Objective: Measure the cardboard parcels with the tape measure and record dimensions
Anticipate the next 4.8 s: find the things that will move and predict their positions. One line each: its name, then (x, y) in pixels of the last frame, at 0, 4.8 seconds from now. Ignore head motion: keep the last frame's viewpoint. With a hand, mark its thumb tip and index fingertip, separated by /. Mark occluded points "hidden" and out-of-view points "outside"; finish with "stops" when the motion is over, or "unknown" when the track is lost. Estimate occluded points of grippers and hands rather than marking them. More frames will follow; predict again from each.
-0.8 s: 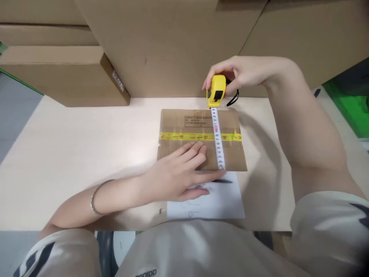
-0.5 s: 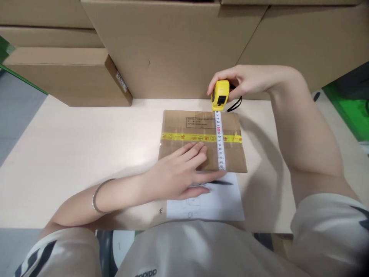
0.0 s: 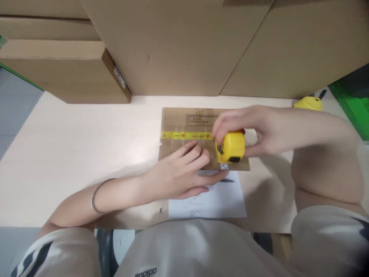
yellow tape measure with black strap: (231, 147) (212, 126)
black pen: (222, 181) (205, 180)
right hand: (232, 150)/(219, 145) (220, 178)/(214, 170)

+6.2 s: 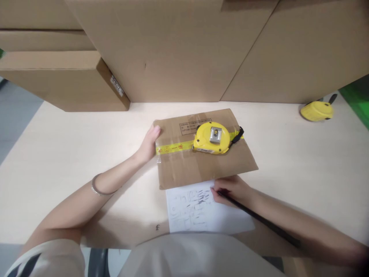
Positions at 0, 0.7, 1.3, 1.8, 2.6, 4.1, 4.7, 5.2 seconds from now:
yellow tape measure with black strap: (212, 138) (212, 138) (212, 138) (212, 138) (212, 138) (157, 142) (267, 131) (276, 127)
black pen: (256, 216) (257, 206) (258, 209) (258, 211) (207, 194) (206, 187) stops
left hand: (159, 123)/(168, 124) (160, 123)/(172, 122) (159, 123)/(170, 123) (159, 123)/(170, 124) (157, 123)/(170, 123) (139, 122)/(165, 125) (165, 141)/(171, 131) (164, 142)/(171, 131)
right hand: (213, 188)/(222, 196) (212, 187)/(219, 194) (212, 187)/(220, 195) (213, 188)/(221, 195) (214, 196)/(228, 196) (156, 149)/(143, 130) (257, 144)/(255, 124) (267, 140)/(267, 119)

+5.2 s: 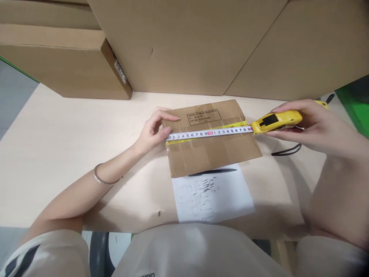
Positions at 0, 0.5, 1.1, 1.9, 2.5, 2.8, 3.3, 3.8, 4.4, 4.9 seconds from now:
small cardboard parcel with yellow tape: (210, 137) (209, 139) (206, 149) (209, 148) (209, 148) (209, 149) (209, 149) (209, 148) (214, 152) (213, 150)
yellow tape measure with black strap: (277, 121) (278, 125) (283, 156) (286, 151) (286, 143) (284, 145) (286, 145) (300, 147) (204, 148) (245, 169)
left hand: (170, 130)/(176, 120) (170, 129)/(176, 120) (169, 133)/(177, 122) (171, 135)/(180, 121) (171, 134)/(181, 128) (171, 133)/(183, 128) (172, 130)/(183, 128) (173, 130)/(184, 127) (174, 120)/(188, 116) (217, 211)/(210, 192)
right hand: (267, 134)/(270, 113) (267, 137)/(269, 117) (271, 169)/(266, 148) (274, 163)/(269, 142) (278, 154)/(272, 134) (274, 155)/(270, 136) (275, 156)/(272, 137) (283, 159)/(275, 133) (214, 151)/(181, 145) (252, 170)/(240, 179)

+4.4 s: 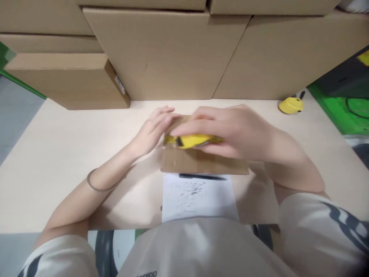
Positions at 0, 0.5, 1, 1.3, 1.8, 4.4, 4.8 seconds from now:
small cardboard parcel with yellow tape: (205, 145) (204, 143) (203, 143) (203, 143) (204, 143) (208, 129) (208, 130)
yellow tape measure with black strap: (195, 141) (232, 155) (229, 159) (225, 140) (222, 100) (211, 93) (184, 105)
left hand: (169, 119)/(180, 117) (210, 194)/(204, 178) (199, 183)/(211, 177) (201, 188)/(224, 174) (200, 189)/(223, 174) (171, 156)/(151, 104) (164, 166)/(158, 116)
right hand: (201, 140)/(175, 137) (234, 154)/(225, 162) (235, 160)/(223, 169) (232, 140)/(215, 141) (221, 109)/(210, 94) (202, 114)/(202, 83) (186, 117)/(171, 101)

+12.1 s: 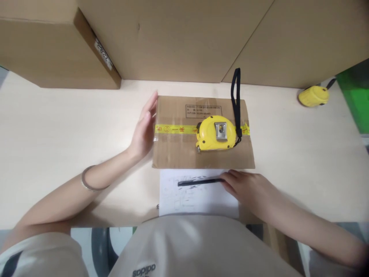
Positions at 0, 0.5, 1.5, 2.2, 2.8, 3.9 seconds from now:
yellow tape measure with black strap: (217, 134) (216, 133) (228, 118) (286, 122) (159, 131) hidden
left hand: (150, 112)/(158, 93) (146, 116)/(166, 110) (158, 124)/(167, 112) (159, 123)/(168, 111) (141, 107)/(162, 104) (204, 184)/(224, 169)
right hand: (228, 178)/(227, 184) (224, 140)/(222, 110) (216, 137)/(217, 103) (264, 137)/(285, 104) (169, 134)/(149, 119) unknown

